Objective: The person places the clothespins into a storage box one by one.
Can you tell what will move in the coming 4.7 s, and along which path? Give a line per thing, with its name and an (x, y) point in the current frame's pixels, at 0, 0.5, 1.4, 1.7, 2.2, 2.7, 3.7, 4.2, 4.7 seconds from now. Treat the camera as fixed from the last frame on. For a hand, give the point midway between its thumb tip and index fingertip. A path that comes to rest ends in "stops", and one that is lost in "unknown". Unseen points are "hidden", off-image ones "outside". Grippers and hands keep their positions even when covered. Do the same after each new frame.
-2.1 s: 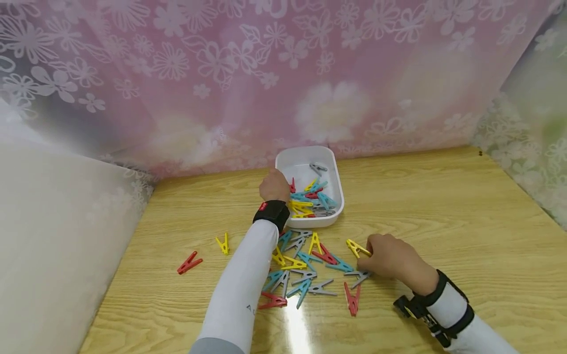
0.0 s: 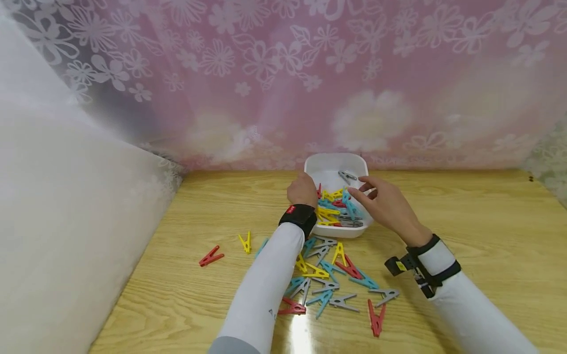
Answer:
gray clothespin: (384, 296) (384, 296) (385, 291) (385, 292) (384, 285) (389, 238) (343, 194) hidden hidden
right hand: (357, 186) (372, 216) (381, 294) (377, 294) (379, 290) (385, 241) (353, 183) (372, 217) (383, 271)

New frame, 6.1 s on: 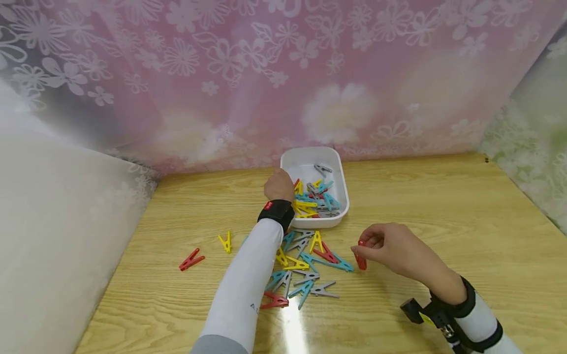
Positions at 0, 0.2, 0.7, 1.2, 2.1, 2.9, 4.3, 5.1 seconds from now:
red clothespin: (361, 256) (356, 245) (339, 197) (312, 179) (302, 172) stops
red clothespin: (190, 260) (190, 260) (190, 260) (190, 260) (190, 260) (190, 260) (189, 252) (234, 203)
left hand: (287, 178) (287, 178) (288, 178) (287, 179) (286, 177) (278, 168) (201, 256) (246, 207)
right hand: (359, 249) (355, 236) (344, 190) (330, 162) (341, 173) (340, 177) stops

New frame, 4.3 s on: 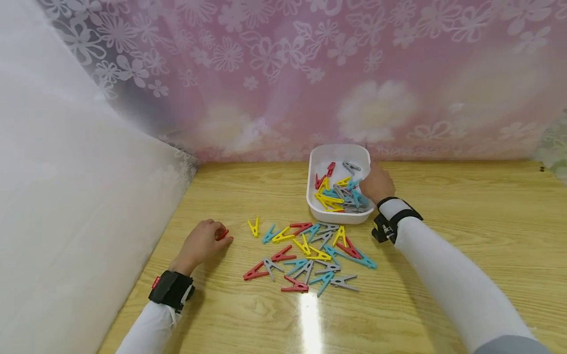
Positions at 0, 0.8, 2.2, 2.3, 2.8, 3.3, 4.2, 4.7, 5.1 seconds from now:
red clothespin: (222, 234) (265, 193) (332, 191) (332, 191) (332, 191) (332, 191) (332, 191) (332, 191) hidden
yellow clothespin: (254, 228) (254, 228) (254, 228) (254, 228) (254, 228) (257, 229) (265, 205) (306, 184) (332, 174)
left hand: (233, 238) (276, 197) (323, 169) (315, 174) (264, 206) (259, 222) (268, 198) (314, 174) (337, 165)

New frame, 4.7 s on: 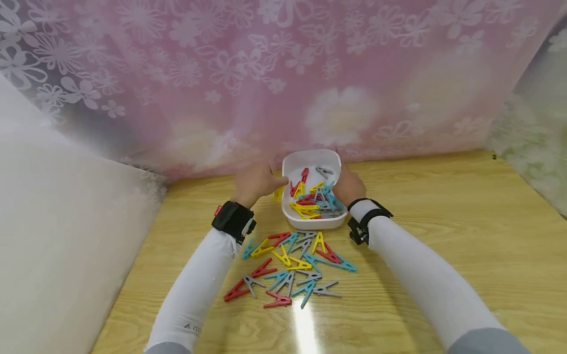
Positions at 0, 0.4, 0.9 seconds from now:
yellow clothespin: (279, 194) (304, 182) (310, 181)
left hand: (286, 184) (308, 172) (297, 168)

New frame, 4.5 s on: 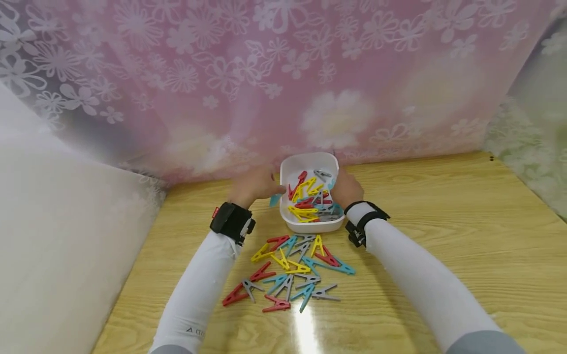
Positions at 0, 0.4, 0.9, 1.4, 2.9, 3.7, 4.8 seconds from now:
blue clothespin: (275, 199) (296, 183) (312, 187) (312, 187) (312, 187) (312, 187) hidden
yellow clothespin: (261, 253) (261, 253) (261, 253) (261, 253) (241, 228) (288, 186) (323, 197)
left hand: (286, 191) (305, 173) (290, 175) (269, 227) (250, 228) (294, 189) (278, 218)

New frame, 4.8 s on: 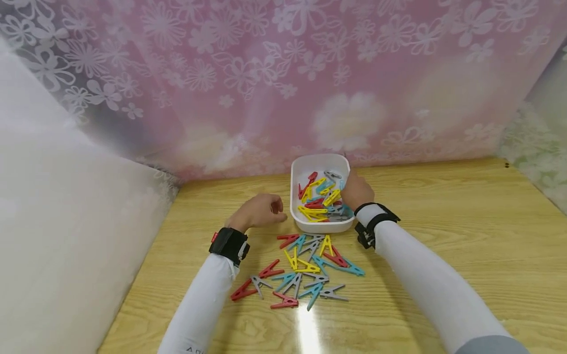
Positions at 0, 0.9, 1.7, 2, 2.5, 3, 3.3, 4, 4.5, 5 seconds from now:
red clothespin: (289, 240) (287, 237) (273, 224) (270, 211) (284, 186) (312, 174) (308, 175) stops
red clothespin: (242, 291) (242, 291) (242, 291) (242, 291) (242, 291) (242, 291) (242, 291) (242, 291) (244, 285) (239, 273)
left hand: (288, 216) (286, 240) (273, 230) (271, 218) (284, 194) (311, 176) (298, 183) (252, 263) (253, 285) (249, 277)

